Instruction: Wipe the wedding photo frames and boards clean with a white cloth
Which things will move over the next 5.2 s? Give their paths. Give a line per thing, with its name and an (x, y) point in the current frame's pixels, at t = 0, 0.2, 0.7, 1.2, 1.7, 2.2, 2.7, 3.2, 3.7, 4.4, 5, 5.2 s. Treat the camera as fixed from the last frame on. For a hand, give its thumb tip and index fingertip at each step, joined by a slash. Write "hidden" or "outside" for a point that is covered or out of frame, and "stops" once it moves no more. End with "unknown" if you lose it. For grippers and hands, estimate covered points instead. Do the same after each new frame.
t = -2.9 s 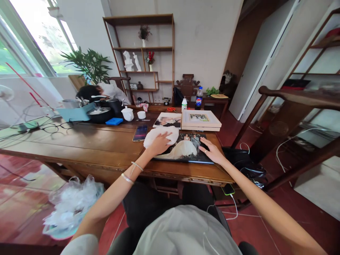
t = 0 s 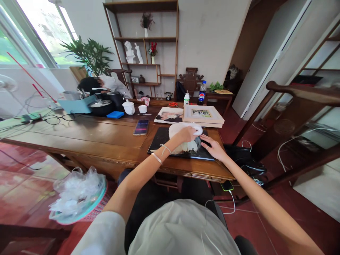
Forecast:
white cloth: (184, 132) (169, 131) (160, 142) (160, 136) (157, 138) (158, 139) (171, 154) (159, 132) (157, 145) (167, 152) (167, 133) (175, 147)
left hand: (196, 135)/(196, 135) (180, 134)/(178, 134) (166, 154)/(169, 156) (171, 145)/(168, 145) (164, 147)/(163, 149) (168, 146)/(168, 146) (179, 166)/(182, 166) (168, 137)/(169, 136) (166, 154)/(167, 154) (178, 163)/(180, 161) (176, 139)/(177, 137) (183, 161)/(186, 159)

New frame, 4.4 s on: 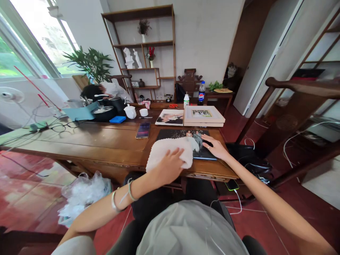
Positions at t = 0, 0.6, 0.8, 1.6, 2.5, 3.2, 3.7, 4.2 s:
white cloth: (170, 154) (169, 134) (178, 148) (182, 142) (191, 157) (194, 131) (159, 132) (160, 133)
left hand: (181, 164)/(183, 162) (178, 140)/(179, 138) (186, 162)/(189, 159) (192, 153)/(193, 151) (205, 169)/(205, 164) (202, 135)/(203, 135) (164, 135)/(167, 135) (164, 138)/(167, 137)

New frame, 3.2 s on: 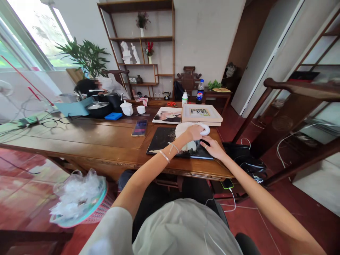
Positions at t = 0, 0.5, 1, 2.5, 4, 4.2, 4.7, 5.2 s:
white cloth: (191, 130) (155, 131) (156, 131) (159, 144) hidden (164, 153) (161, 131) (168, 151)
left hand: (198, 135)/(200, 134) (161, 134)/(164, 134) (160, 136)/(164, 136) (166, 153)/(170, 153) unknown

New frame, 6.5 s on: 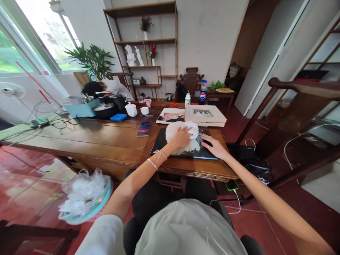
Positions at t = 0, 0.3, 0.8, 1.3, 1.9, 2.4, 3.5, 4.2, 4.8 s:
white cloth: (182, 132) (185, 139) (184, 141) (196, 131) (161, 131) (165, 152) (170, 152) (164, 150) (165, 130)
left hand: (190, 140)/(191, 138) (196, 149)/(196, 147) (197, 148)/(197, 144) (203, 136)/(204, 136) (170, 135)/(168, 136) (172, 162)/(175, 162) (177, 163)/(180, 163) (172, 161)/(177, 160) (175, 137)/(174, 135)

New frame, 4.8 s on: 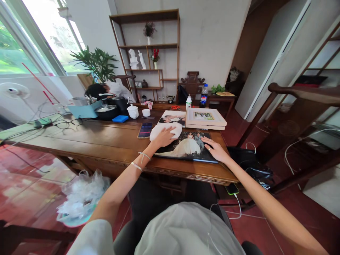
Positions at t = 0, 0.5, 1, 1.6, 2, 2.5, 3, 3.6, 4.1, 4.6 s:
white cloth: (166, 132) (159, 150) (164, 133) (162, 154) (165, 137) (181, 155) (164, 136) (180, 154) (184, 141) (184, 150)
left hand: (176, 139)/(175, 137) (169, 159)/(170, 160) (175, 140)/(174, 139) (173, 166)/(173, 167) (177, 143)/(176, 141) (195, 164)/(193, 161) (176, 142)/(176, 141) (192, 166)/(192, 163) (199, 150)/(197, 147) (201, 159)/(198, 154)

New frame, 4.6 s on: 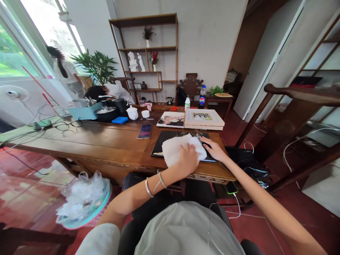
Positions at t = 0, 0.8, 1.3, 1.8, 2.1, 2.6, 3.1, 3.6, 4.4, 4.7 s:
white cloth: (183, 150) (185, 134) (163, 133) (165, 144) (164, 133) (159, 153) (161, 134) (165, 152) (176, 147) (181, 148)
left hand: (199, 158)/(196, 154) (190, 137)/(194, 136) (167, 140)/(171, 139) (169, 154)/(173, 154) (175, 138)/(174, 135) (169, 164)/(170, 164) (172, 137)/(172, 136) (176, 162)/(177, 161) (187, 159)/(187, 156) (192, 159)/(192, 157)

